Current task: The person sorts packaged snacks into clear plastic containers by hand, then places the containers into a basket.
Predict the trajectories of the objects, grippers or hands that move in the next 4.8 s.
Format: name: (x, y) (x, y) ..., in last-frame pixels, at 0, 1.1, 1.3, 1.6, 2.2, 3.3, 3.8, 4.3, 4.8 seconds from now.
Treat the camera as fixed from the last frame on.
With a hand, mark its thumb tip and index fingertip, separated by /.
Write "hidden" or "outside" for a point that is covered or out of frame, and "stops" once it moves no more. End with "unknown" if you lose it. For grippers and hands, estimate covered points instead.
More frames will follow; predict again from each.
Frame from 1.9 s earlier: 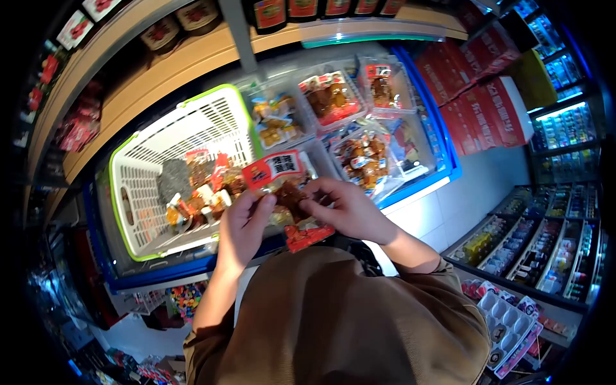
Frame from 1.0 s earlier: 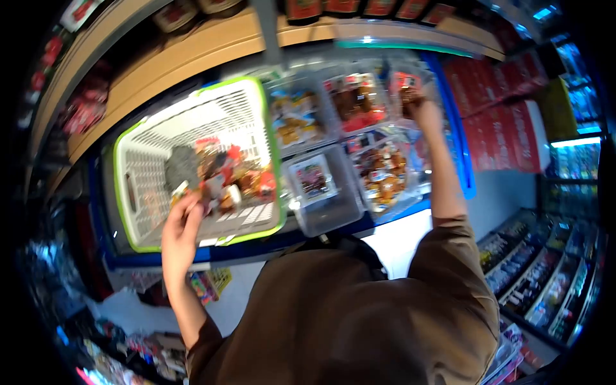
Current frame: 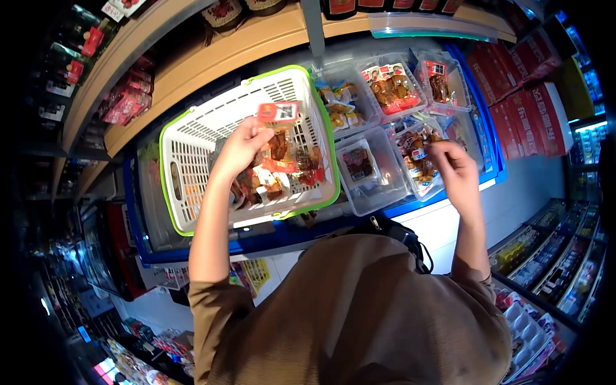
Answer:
red-edged braised meat packet: (278, 141) (379, 135) (473, 86) (439, 78) (436, 78) (441, 82) stops
red-edged braised meat packet: (255, 149) (255, 149) (255, 149) (255, 149) (254, 151) (279, 176) (336, 195) (337, 180) (462, 74)
left hand: (270, 130)/(268, 129) (308, 197)/(313, 180) (260, 192)/(264, 178) (236, 194)/(237, 183) (259, 149)/(245, 145) (260, 187)/(256, 167) (322, 206)/(326, 200) (325, 194)/(326, 192) (299, 189)/(302, 185)
right hand: (434, 152)/(429, 150) (390, 166)/(389, 162) (474, 96)/(478, 95) (446, 80)/(452, 81) (441, 80)/(452, 81) (331, 188)/(314, 186) (350, 163)/(341, 146) (354, 198)/(356, 181) (461, 76)/(466, 71)

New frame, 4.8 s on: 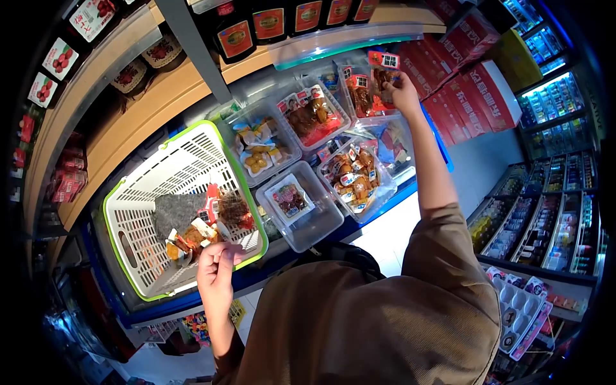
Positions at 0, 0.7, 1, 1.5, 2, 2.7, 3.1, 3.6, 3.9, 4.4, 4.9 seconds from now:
red-edged braised meat packet: (385, 81) (364, 92) (355, 97) (358, 100) (358, 100) (358, 100) (358, 100) (358, 100) (358, 100) (358, 100) hidden
red-edged braised meat packet: hidden hidden hidden (231, 211) (210, 266) (232, 250) (237, 283) (233, 253) (234, 256) (257, 234) (377, 89)
left hand: (225, 252)/(228, 246) (190, 257)/(189, 248) (187, 226)/(184, 217) (219, 218)/(221, 211) (194, 266)/(191, 276) (220, 274)/(216, 266) (224, 279)/(225, 263) (215, 257)/(217, 244) (214, 252)/(214, 249) (232, 235)/(229, 235) (223, 234)/(212, 223)
right hand: (384, 84)/(389, 77) (371, 100)/(374, 86) (372, 96)/(378, 82) (344, 181)/(347, 164) (236, 263)/(225, 254) (258, 224)/(256, 203) (254, 267)/(247, 261) (257, 254)/(257, 248) (259, 253)/(259, 247) (281, 233)/(285, 225) (392, 88)/(393, 87)

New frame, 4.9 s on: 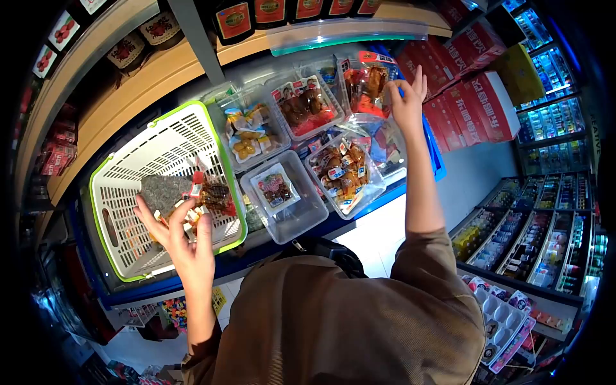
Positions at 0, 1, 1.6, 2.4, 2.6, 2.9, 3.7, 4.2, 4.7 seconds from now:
red-edged braised meat packet: (374, 84) (359, 90) (359, 90) (359, 90) (359, 90) (359, 90) hidden hidden hidden
red-edged braised meat packet: (210, 193) (214, 191) (190, 214) (236, 216) (275, 170) (389, 78) (361, 82) (361, 88) (361, 88)
red-edged braised meat packet: hidden hidden (214, 204) (214, 204) (214, 204) (214, 204) (214, 204) (217, 204) (168, 184)
left hand: (201, 217)/(191, 204) (204, 195)/(203, 165) (174, 210)/(170, 208) (211, 233)/(213, 229) (218, 225)/(217, 223) (174, 226)/(174, 226) (160, 217)/(157, 214) (200, 200)/(209, 187) (161, 189)/(162, 188)
right hand: (390, 84)/(391, 84) (327, 140)/(329, 119) (274, 211)/(271, 196) (253, 229)/(255, 230) (300, 181)/(297, 181) (399, 80)/(399, 83) (363, 95)/(366, 88) (341, 143)/(346, 124) (277, 193)/(278, 178)

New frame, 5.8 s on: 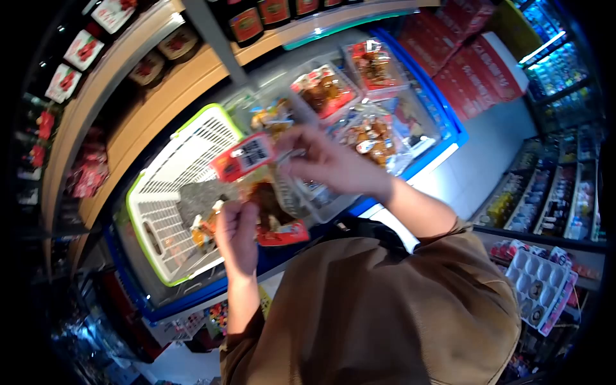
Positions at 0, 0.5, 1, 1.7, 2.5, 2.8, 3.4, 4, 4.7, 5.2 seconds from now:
red-edged braised meat packet: (262, 194) (376, 57) (368, 60) (368, 62) stops
small white and blue snack packet: (234, 217) (234, 217) (234, 217) (234, 217) (233, 223) (210, 219) (247, 239) (300, 189) (318, 211) (379, 124)
left hand: (249, 205)/(251, 208) (224, 208)/(225, 198) (206, 223)/(206, 215) (196, 217)/(194, 210) (239, 225)/(236, 214) (202, 209)/(200, 204) (209, 222)/(218, 226) (298, 221)/(286, 195) (297, 207)/(297, 194) (184, 218)/(180, 203)
right hand: (286, 165)/(277, 154) (392, 59)/(389, 61) (373, 69)/(374, 59) (372, 73)/(373, 67) (364, 134)/(363, 124) (335, 156)/(326, 154) (274, 243)/(257, 233) (306, 215)/(298, 184) (322, 224)/(314, 203) (376, 130)/(385, 114)

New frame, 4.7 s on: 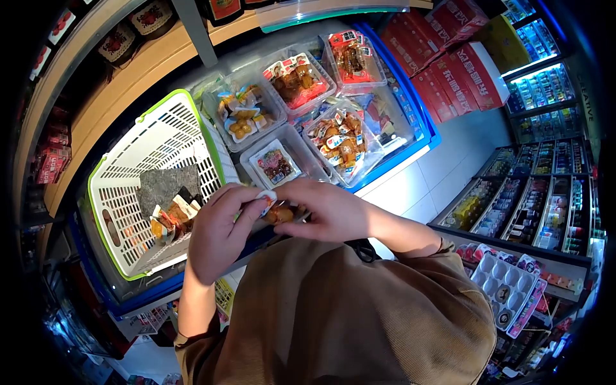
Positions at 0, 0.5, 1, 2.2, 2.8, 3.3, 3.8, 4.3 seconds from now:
small white and blue snack packet: (280, 211) (352, 119) (349, 133) (355, 134) (355, 134) hidden hidden hidden
white and red cartoon-label meat packet: (179, 213) (179, 213) (179, 213) (237, 172) (236, 200) (316, 72) (301, 76) (289, 82)
left hand: (258, 205)/(258, 190) (139, 211)/(136, 195) (161, 213)/(159, 193) (190, 213)/(204, 197) (236, 212)/(240, 200) (215, 232)/(206, 202) (200, 245)/(189, 218) (148, 238)/(148, 224)
right hand: (284, 225)/(277, 201) (349, 125)/(359, 110) (347, 133)/(358, 125) (227, 203)/(228, 199) (256, 214)/(263, 213) (324, 78)/(324, 78) (311, 69)/(316, 69) (306, 83)/(298, 76)

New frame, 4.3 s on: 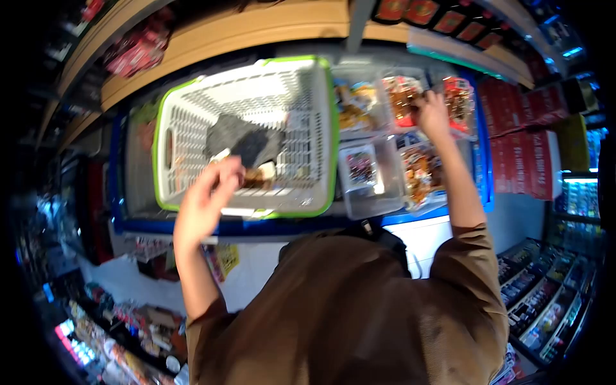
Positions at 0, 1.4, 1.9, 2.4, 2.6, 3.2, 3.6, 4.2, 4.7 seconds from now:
white and red cartoon-label meat packet: (256, 177) (306, 180) (351, 179) (350, 171) (388, 140) (405, 101) stops
blue and white fish snack packet: hidden hidden (226, 166) (226, 166) (226, 166) (226, 166) (226, 166) (225, 169) (241, 111)
left hand: (235, 180)/(237, 165) (270, 130)/(314, 127) (335, 193)/(333, 187) (337, 187)/(329, 185) (340, 186)/(339, 167) (297, 199)/(291, 174) (217, 158)/(217, 151) (229, 168)/(225, 158) (226, 141)/(220, 145)
right hand: (418, 110)/(414, 101) (335, 214)/(328, 202) (372, 188)/(358, 179) (369, 188)/(370, 183) (399, 150)/(398, 139) (412, 95)/(421, 92) (418, 98)/(422, 89) (416, 157)/(419, 140) (344, 183)/(324, 171)

